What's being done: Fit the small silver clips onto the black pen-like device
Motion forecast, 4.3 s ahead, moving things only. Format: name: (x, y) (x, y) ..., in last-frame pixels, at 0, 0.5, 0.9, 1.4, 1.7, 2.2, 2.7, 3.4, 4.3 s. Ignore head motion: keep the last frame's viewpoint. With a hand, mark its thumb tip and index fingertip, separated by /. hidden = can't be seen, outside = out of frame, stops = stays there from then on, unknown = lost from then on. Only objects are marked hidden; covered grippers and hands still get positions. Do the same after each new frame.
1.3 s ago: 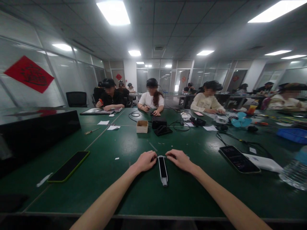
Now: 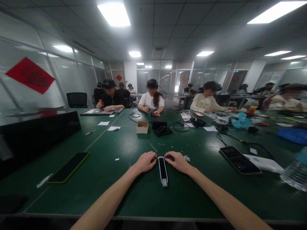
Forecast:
small silver plate with holes: (179, 156) (179, 156) (179, 156) (179, 156) (179, 156) (179, 156) (179, 156) (180, 158) (185, 147)
small silver notched plate: (187, 158) (187, 158) (187, 158) (187, 158) (186, 158) (184, 158) (194, 150) hidden hidden
right hand: (166, 159)/(164, 158) (166, 160)/(164, 158) (166, 160)/(164, 158) (166, 160)/(164, 157) (172, 155)/(170, 152) (187, 162)/(187, 160) (194, 154)/(192, 154) (184, 156)/(182, 157) (187, 148)/(187, 149)

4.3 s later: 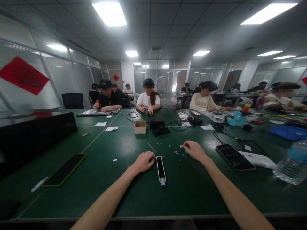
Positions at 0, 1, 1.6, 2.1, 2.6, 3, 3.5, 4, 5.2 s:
right hand: (184, 147)/(184, 148) (181, 151)/(181, 152) (170, 154)/(171, 155) (168, 159)/(166, 157) (166, 158)/(164, 158) (166, 158)/(164, 158) (164, 159)/(164, 158) (164, 159)/(163, 158) (188, 157)/(187, 158)

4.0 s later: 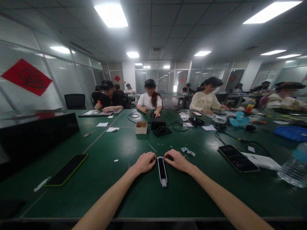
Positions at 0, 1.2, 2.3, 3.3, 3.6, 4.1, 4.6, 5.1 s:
right hand: (165, 159)/(165, 158) (190, 158)/(189, 159) (169, 158)/(166, 158) (168, 159)/(165, 158) (167, 159)/(165, 157) (166, 158)/(165, 158) (165, 159)/(163, 157) (169, 156)/(166, 153)

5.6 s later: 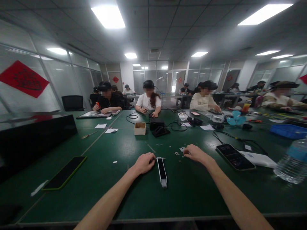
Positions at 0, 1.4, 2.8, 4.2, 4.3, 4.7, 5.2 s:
left hand: (154, 161)/(155, 161) (154, 161)/(155, 161) (156, 158)/(158, 157) (155, 159)/(152, 158) (154, 158)/(150, 159) (154, 153)/(149, 162) (152, 154)/(152, 157)
right hand: (185, 155)/(184, 155) (184, 158)/(187, 160) (163, 159)/(162, 158) (169, 153)/(168, 154) (173, 150)/(172, 151) (180, 152)/(179, 153) (177, 152)/(177, 154)

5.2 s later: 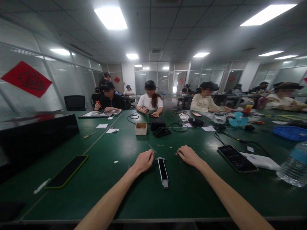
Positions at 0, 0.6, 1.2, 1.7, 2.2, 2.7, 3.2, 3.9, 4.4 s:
left hand: (153, 154)/(153, 157) (158, 159)/(160, 157) (160, 160)/(161, 158) (158, 159)/(160, 158) (158, 159)/(159, 157) (158, 159)/(159, 158) (157, 159)/(159, 157) (162, 161)/(162, 159) (157, 160)/(158, 158)
right hand: (179, 153)/(178, 154) (163, 156)/(162, 158) (162, 157)/(161, 159) (162, 158)/(161, 160) (182, 150)/(182, 152) (181, 153)/(182, 155) (179, 153)/(179, 155) (162, 159)/(164, 158) (166, 156)/(166, 156)

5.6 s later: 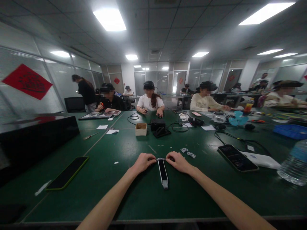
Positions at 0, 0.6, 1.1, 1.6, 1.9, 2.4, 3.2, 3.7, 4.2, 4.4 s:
left hand: (156, 161)/(157, 161) (157, 162)/(157, 159) (156, 161)/(156, 160) (155, 162)/(156, 159) (156, 162)/(157, 157) (157, 163)/(158, 153) (157, 163)/(158, 154) (159, 161)/(159, 156) (161, 161)/(161, 159) (161, 160)/(161, 159)
right hand: (166, 159)/(166, 160) (173, 152)/(172, 153) (179, 154)/(177, 153) (178, 154)/(179, 156) (179, 154)/(179, 155) (180, 154)/(180, 156) (181, 153)/(179, 152) (166, 157)/(166, 156) (161, 158)/(164, 158) (161, 158)/(164, 158)

